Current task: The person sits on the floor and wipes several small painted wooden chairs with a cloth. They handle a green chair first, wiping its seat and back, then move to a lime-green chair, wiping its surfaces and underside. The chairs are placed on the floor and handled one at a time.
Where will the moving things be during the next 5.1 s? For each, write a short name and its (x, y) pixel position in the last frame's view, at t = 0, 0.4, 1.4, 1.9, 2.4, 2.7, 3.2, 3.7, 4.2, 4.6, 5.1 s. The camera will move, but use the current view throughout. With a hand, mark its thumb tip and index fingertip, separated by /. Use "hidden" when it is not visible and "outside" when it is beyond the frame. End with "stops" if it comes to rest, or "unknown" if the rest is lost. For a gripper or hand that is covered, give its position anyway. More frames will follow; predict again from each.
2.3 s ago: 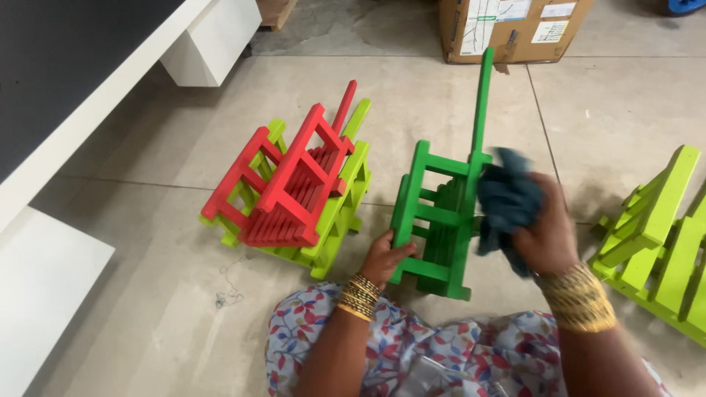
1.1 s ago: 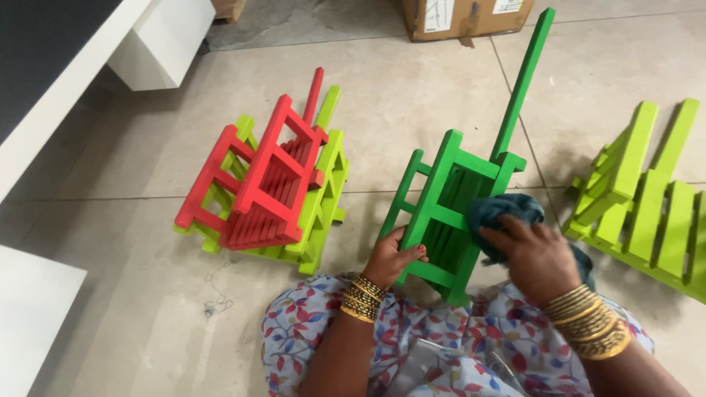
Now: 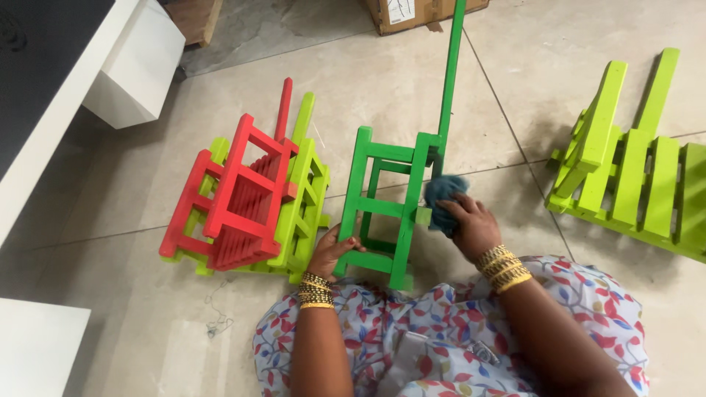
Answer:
green wooden slatted chair: (397, 201) (396, 200) (380, 196) (376, 198) (383, 198) (381, 197) (375, 199) (376, 199) (380, 196) (391, 201) (392, 197)
teal cloth: (445, 201) (451, 176) (425, 242) (422, 250) (417, 245) (414, 257) (410, 259) (420, 263) (437, 226) (442, 170) (460, 218)
left hand: (356, 237)/(360, 222) (354, 233)/(359, 218) (345, 228)/(350, 211) (342, 234)/(346, 215) (346, 231)/(351, 215) (345, 231)/(350, 216) (341, 234)/(346, 215) (342, 233)/(347, 215) (345, 232)/(348, 213) (350, 233)/(355, 216) (353, 231)/(358, 213)
right hand: (460, 223)/(449, 198) (461, 182)/(463, 154) (430, 244)/(424, 221) (427, 247)/(432, 226) (422, 241)/(412, 222) (426, 267)/(411, 259) (420, 266)/(406, 249) (438, 263)/(425, 246) (455, 234)/(454, 211) (448, 190)/(439, 166) (478, 220)/(478, 200)

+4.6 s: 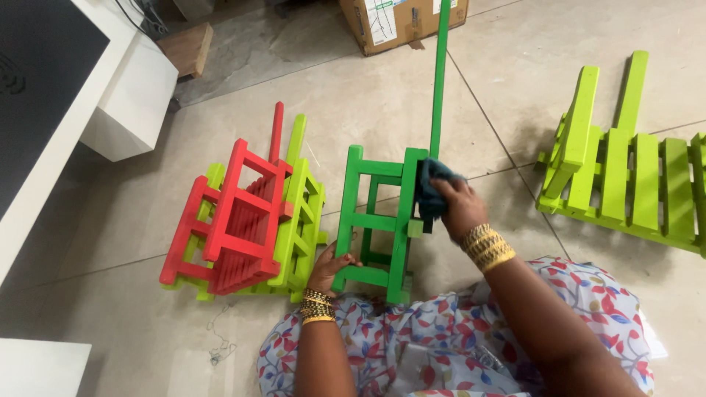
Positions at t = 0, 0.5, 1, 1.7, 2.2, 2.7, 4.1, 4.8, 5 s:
green wooden slatted chair: (388, 218) (389, 214) (393, 208) (386, 212) (391, 212) (403, 188) (411, 218) stops
teal cloth: (435, 185) (456, 230) (417, 259) (449, 234) (428, 269) (366, 211) (441, 176) (528, 218) (498, 165)
left hand: (351, 252)/(354, 234) (354, 250)/(357, 232) (359, 250)/(362, 234) (357, 252)/(360, 236) (369, 250)/(370, 236) (394, 261)/(391, 245) (398, 258)/(400, 240) (387, 256)/(388, 240) (391, 255)/(393, 238)
right hand: (442, 204)/(432, 182) (474, 231)/(472, 211) (436, 292)/(411, 269) (462, 265)/(454, 241) (451, 270)/(423, 249) (378, 231)/(357, 210) (442, 204)/(443, 162) (534, 220)/(529, 194) (501, 182)/(500, 155)

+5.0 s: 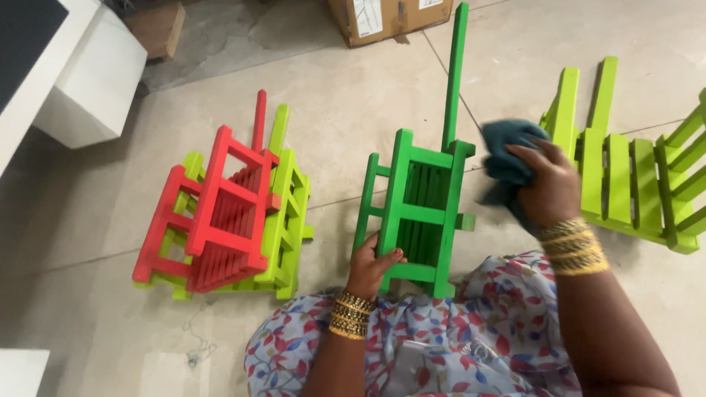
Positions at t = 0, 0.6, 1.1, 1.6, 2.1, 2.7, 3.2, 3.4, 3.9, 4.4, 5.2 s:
green wooden slatted chair: (422, 212) (444, 223) (443, 232) (434, 238) (420, 215) (402, 224) (401, 230) (398, 231) (398, 227) stops
teal cloth: (510, 160) (525, 188) (531, 226) (527, 249) (475, 238) (436, 266) (455, 219) (447, 223) (454, 214) (482, 209) (486, 212)
left hand: (399, 250)/(399, 234) (421, 267)/(423, 245) (404, 278)/(408, 252) (397, 275)/(391, 238) (384, 236)/(376, 235) (333, 227)/(336, 217) (390, 231)/(380, 222) (383, 227)/(383, 229) (384, 225)/(385, 227) (424, 263)/(422, 261) (471, 346)/(456, 340)
right hand: (512, 177)/(513, 150) (523, 190)/(531, 166) (529, 232)/(523, 210) (494, 236)/(501, 203) (461, 214)/(472, 189) (435, 273)/(428, 253) (464, 236)/(465, 207) (449, 244)/(435, 223) (466, 233)/(455, 211) (490, 218)/(494, 196) (496, 220)/(502, 194)

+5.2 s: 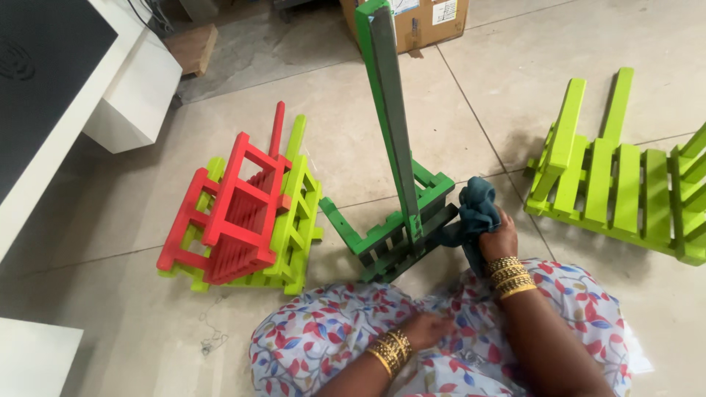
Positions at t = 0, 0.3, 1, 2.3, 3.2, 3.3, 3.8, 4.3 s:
green wooden slatted chair: (399, 224) (399, 224) (393, 229) (389, 208) (387, 213) (384, 212) (388, 218) (389, 220)
teal cloth: (474, 215) (468, 227) (473, 212) (449, 182) (440, 189) (411, 200) (453, 175) (423, 182)
left hand: (455, 342)/(444, 337) (435, 334)/(423, 320) (359, 253)/(326, 238) (357, 211)/(329, 194) (348, 212)/(334, 206) (345, 209)/(332, 202) (336, 205)/(331, 202) (337, 204)/(333, 204)
right hand: (483, 223)/(490, 198) (479, 235)/(486, 209) (471, 223)/(473, 204) (449, 183)/(454, 170) (444, 204)/(447, 183) (416, 221)/(414, 197) (452, 193)/(458, 168) (428, 194)/(426, 180)

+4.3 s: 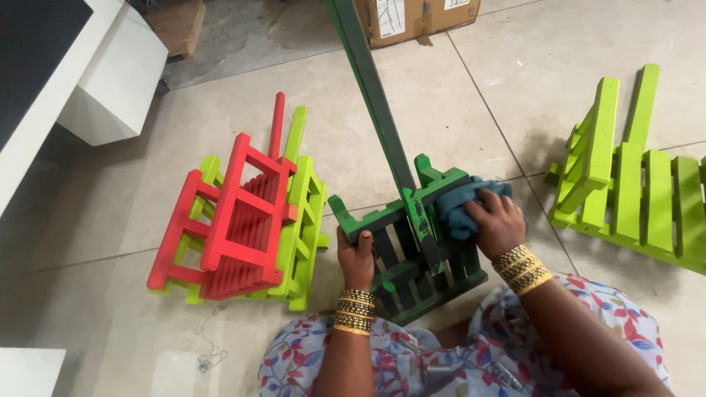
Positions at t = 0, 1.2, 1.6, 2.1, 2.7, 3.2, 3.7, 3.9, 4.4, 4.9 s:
green wooden slatted chair: (414, 237) (432, 259) (435, 268) (437, 267) (437, 266) (438, 263) (427, 247) (427, 244) (425, 235) (426, 233)
teal cloth: (463, 204) (590, 220) (492, 199) (489, 199) (533, 215) (527, 207) (476, 257) (481, 245) (480, 242) (495, 253)
left hand: (367, 231)/(360, 228) (393, 279)/(372, 257) (401, 292)/(383, 263) (403, 291)/(383, 262) (403, 289)/(384, 260) (406, 285)/(385, 257) (396, 254)/(376, 237) (398, 253)/(377, 234) (394, 238)/(379, 227) (390, 222)/(377, 215)
right hand: (469, 217)/(468, 202) (596, 232)/(599, 203) (515, 219)/(490, 198) (506, 216)/(482, 194) (526, 203)/(513, 194) (543, 210)/(536, 191) (481, 274)/(476, 241) (494, 257)/(486, 235) (494, 260)/(480, 244) (497, 273)/(506, 248)

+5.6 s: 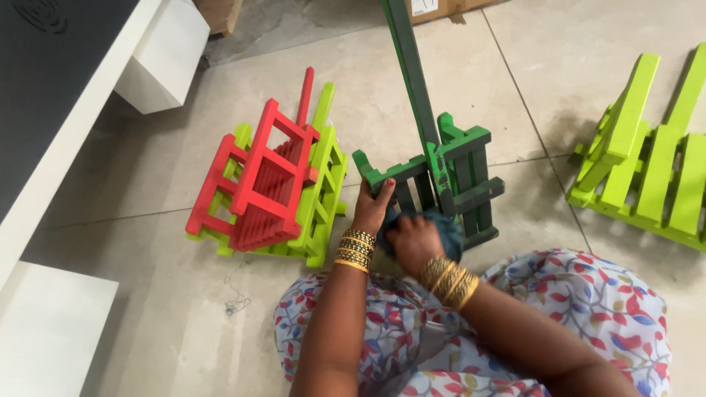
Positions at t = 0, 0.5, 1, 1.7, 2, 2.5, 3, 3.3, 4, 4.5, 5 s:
teal cloth: (436, 229) (447, 221) (398, 260) (468, 224) (477, 211) (440, 237) (422, 247) (471, 223) (455, 237) (443, 259) (510, 204)
right hand: (398, 246)/(394, 241) (405, 223)/(406, 220) (404, 278)/(398, 267) (466, 236)/(462, 218) (474, 224)/(475, 196) (450, 246)/(438, 231) (415, 280)/(406, 260) (484, 225)/(477, 205) (461, 254)/(457, 245) (437, 282)/(421, 276) (503, 224)/(502, 200)

